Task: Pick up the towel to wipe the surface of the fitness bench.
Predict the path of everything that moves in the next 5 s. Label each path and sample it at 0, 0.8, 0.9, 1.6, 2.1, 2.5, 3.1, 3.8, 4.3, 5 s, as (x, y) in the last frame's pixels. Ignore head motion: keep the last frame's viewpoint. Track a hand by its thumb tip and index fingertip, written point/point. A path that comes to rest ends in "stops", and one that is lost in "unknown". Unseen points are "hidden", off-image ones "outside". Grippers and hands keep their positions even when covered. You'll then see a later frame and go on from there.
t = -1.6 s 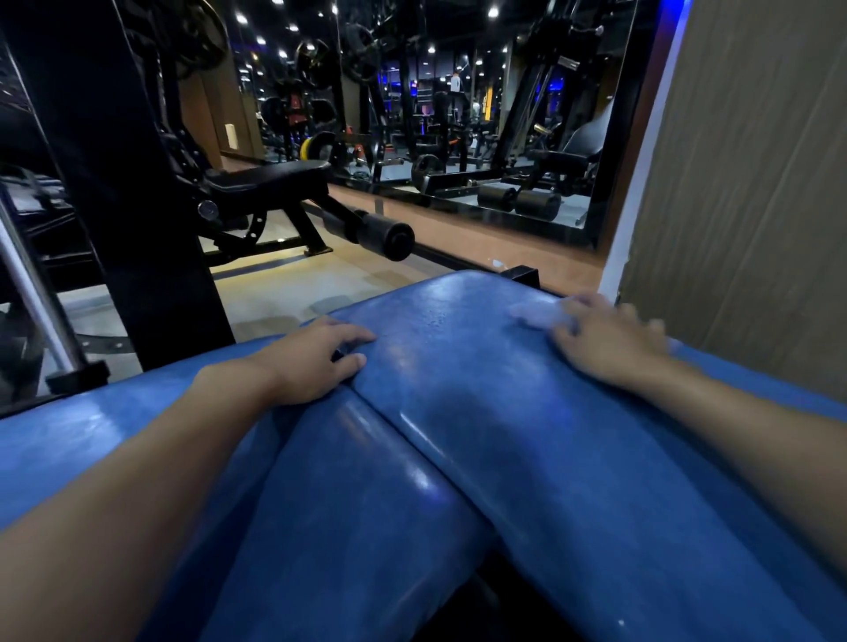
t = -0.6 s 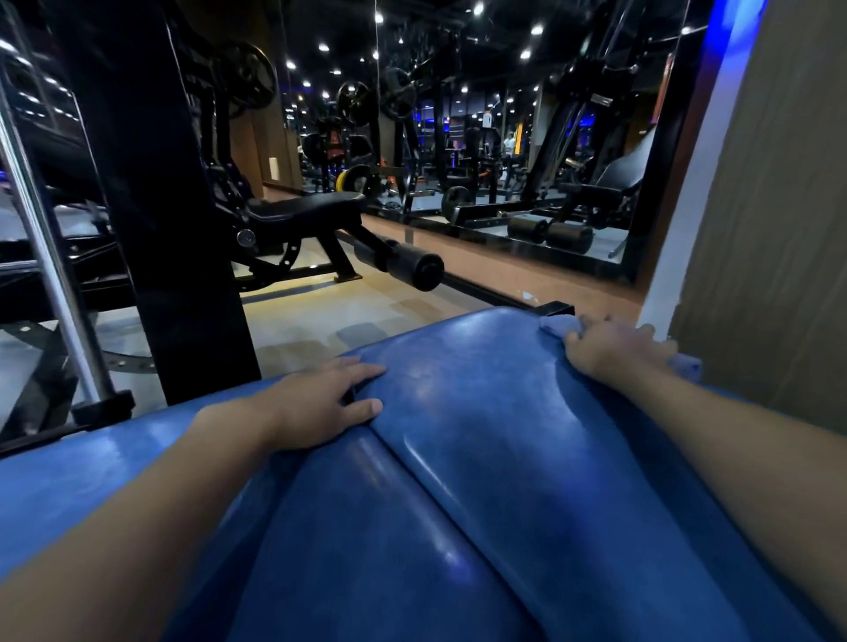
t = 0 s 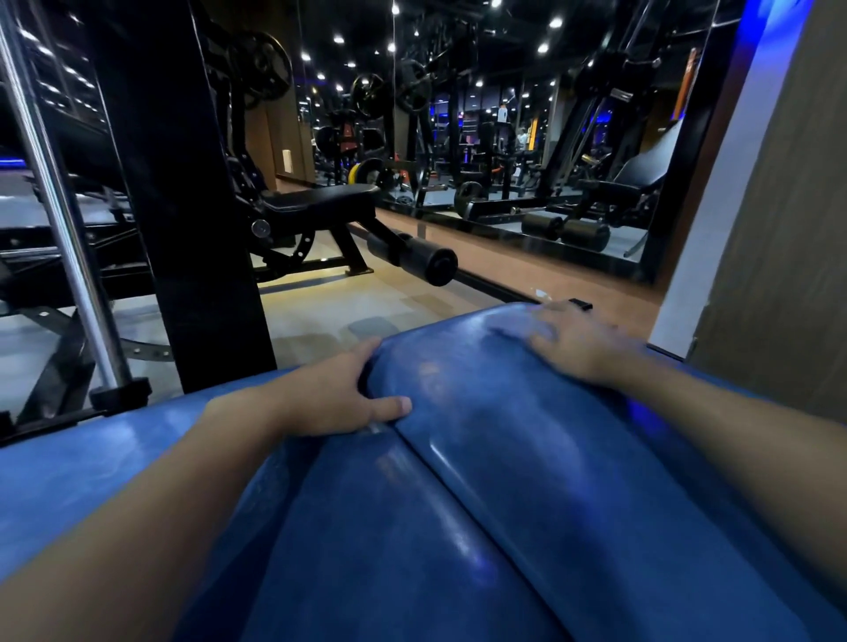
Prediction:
light purple folded towel: (543, 323) (404, 356) (392, 346) (415, 394) (559, 526) outside outside outside hidden hidden
left hand: (411, 404)/(396, 334) (401, 415)/(362, 351) (394, 418)/(384, 362) (420, 474)/(381, 402) (468, 533)/(461, 409) outside/(573, 499) outside/(626, 542) outside outside outside
right hand: (523, 324)/(526, 317) (400, 365)/(380, 343) (386, 349)/(368, 336) (400, 421)/(397, 429) (518, 583)/(496, 536) outside outside outside outside unknown

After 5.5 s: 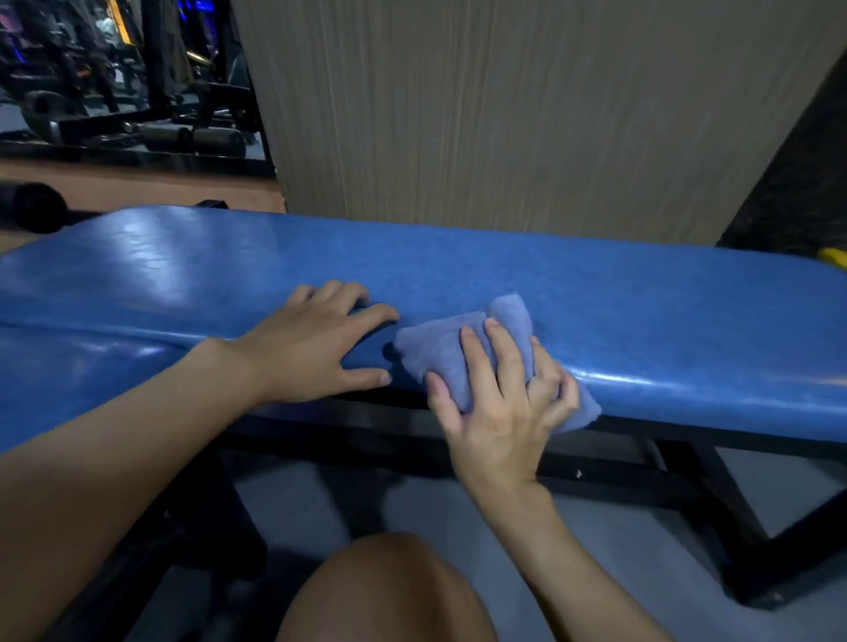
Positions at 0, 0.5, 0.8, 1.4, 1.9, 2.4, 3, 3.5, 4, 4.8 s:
light purple folded towel: (487, 363) (542, 374) (675, 391) outside outside outside outside outside outside (788, 255)
left hand: (389, 375)/(393, 320) (458, 379)/(452, 327) (487, 379)/(488, 327) (648, 395)/(650, 345) (716, 398)/(724, 333) (759, 403)/(760, 343) (830, 355)/(825, 321) outside/(823, 289) (835, 291)/(801, 274) (732, 275)/(697, 237)
right hand: (437, 360)/(470, 332) (491, 361)/(532, 341) (648, 366)/(675, 357) (809, 379)/(842, 376) outside outside outside outside outside (745, 237)/(736, 246)

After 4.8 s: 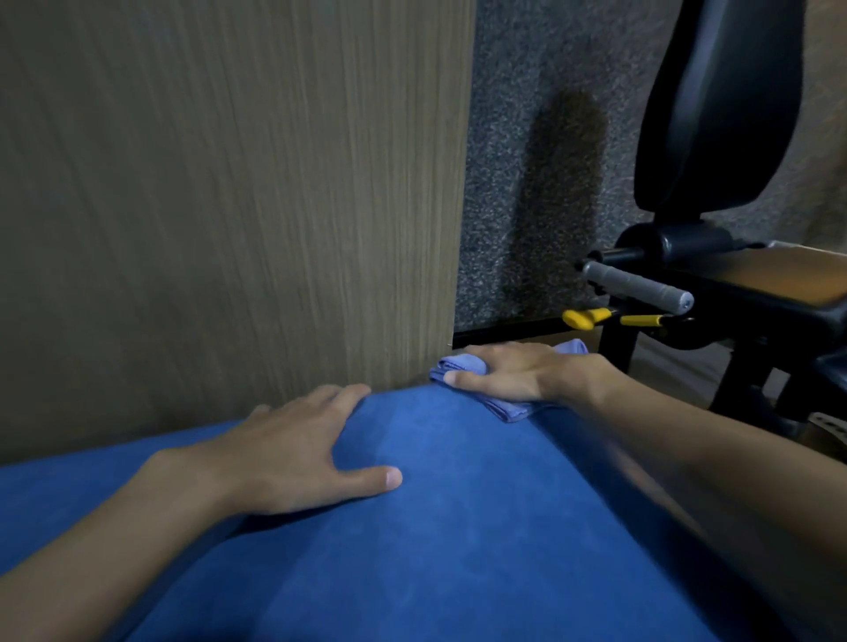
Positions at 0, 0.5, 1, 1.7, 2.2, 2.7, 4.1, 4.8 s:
light purple folded towel: (500, 379) (474, 385) (456, 399) (449, 402) (346, 423) (357, 418) (186, 456) (89, 480)
left hand: (402, 476)/(378, 388) (378, 484)/(344, 395) (486, 358)/(483, 347) (507, 397)/(487, 355) (385, 417)/(398, 369) (398, 415)/(409, 368) (239, 426)/(266, 389) (141, 452)/(179, 405)
right hand: (442, 370)/(452, 369) (413, 379)/(425, 374) (462, 447)/(478, 375) (462, 457)/(507, 381) (401, 448)/(441, 374) (375, 478)/(427, 397) (166, 519)/(245, 433) (149, 525)/(238, 450)

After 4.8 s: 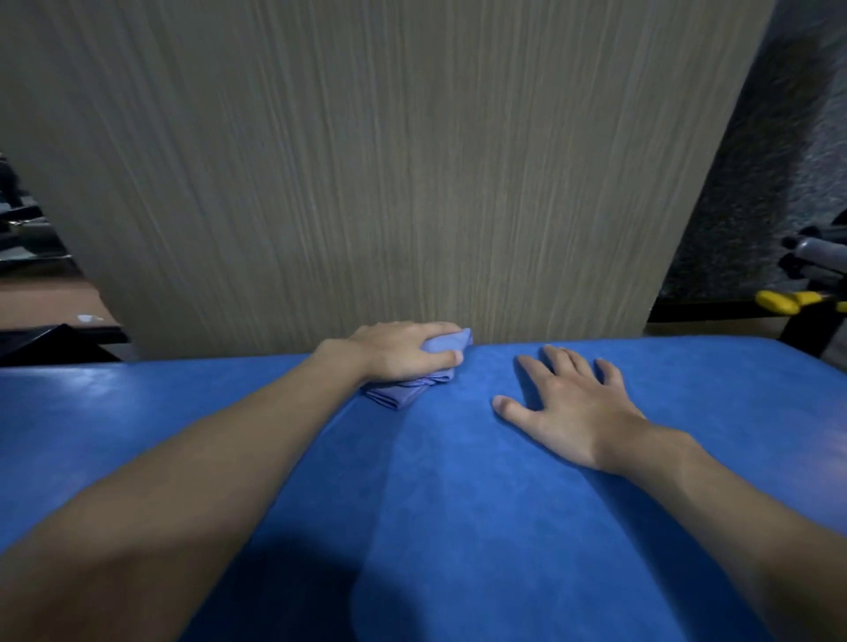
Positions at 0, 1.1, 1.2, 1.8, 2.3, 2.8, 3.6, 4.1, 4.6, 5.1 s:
light purple folded towel: (417, 368) (271, 373) (266, 375) (186, 379) (145, 381) (116, 383) outside outside outside outside
left hand: (459, 353)/(465, 326) (305, 362)/(326, 336) (307, 360)/(326, 338) (223, 357)/(244, 339) (179, 360)/(205, 343) (144, 367)/(173, 348) (35, 350)/(63, 350) outside outside outside
right hand: (495, 397)/(517, 364) (358, 409)/(401, 363) (360, 409)/(404, 368) (209, 413)/(267, 366) (191, 410)/(240, 373) (115, 424)/(178, 379) outside/(30, 416) outside outside outside

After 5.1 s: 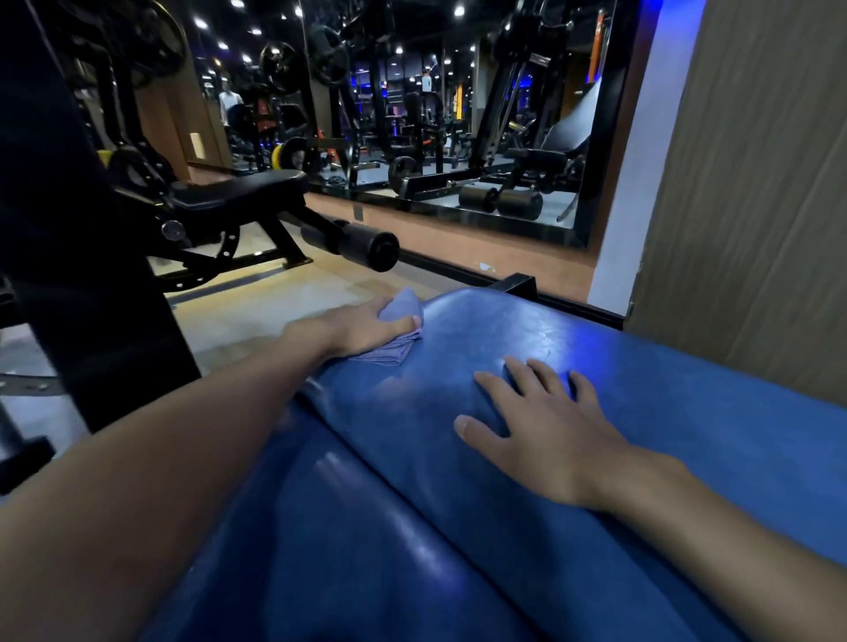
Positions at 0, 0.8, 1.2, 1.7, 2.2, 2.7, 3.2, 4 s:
light purple folded towel: (388, 331) (414, 471) (415, 484) (393, 573) outside outside outside outside
left hand: (421, 317)/(394, 296) (446, 503)/(416, 368) (398, 458)/(396, 383) outside/(235, 609) outside unknown
right hand: (463, 418)/(473, 373) (435, 422)/(502, 368) (447, 437)/(464, 431) outside/(316, 530) outside outside outside outside

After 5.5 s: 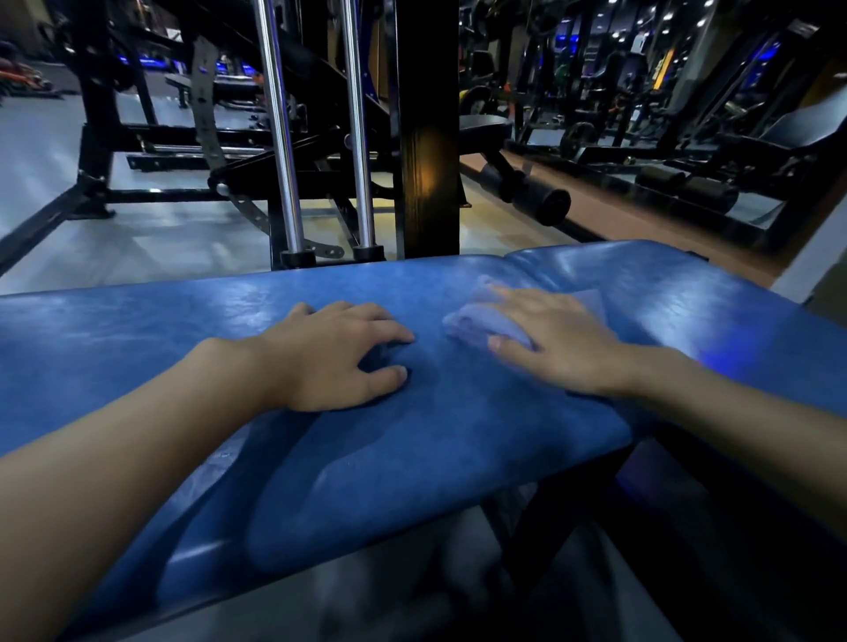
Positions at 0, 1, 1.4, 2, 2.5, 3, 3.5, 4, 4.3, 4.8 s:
light purple folded towel: (516, 322) (490, 402) (487, 270) (451, 404) (455, 261) (418, 378) (431, 268) (378, 428) (413, 423) (327, 295)
left hand: (408, 370)/(417, 333) (388, 357)/(398, 329) (384, 356)/(393, 321) (362, 354)/(372, 323) (336, 362)/(353, 326) (323, 358)/(338, 323) (299, 371)/(321, 333) (297, 329)/(325, 305) (450, 472)/(473, 386) (355, 301)/(355, 272)
right hand: (491, 336)/(470, 304) (476, 437)/(437, 374) (477, 266)/(464, 256) (446, 440)/(400, 385) (449, 263)/(444, 268) (408, 393)/(368, 352) (415, 280)/(408, 256) (400, 384)/(368, 331) (485, 350)/(465, 355) (480, 354)/(461, 353)

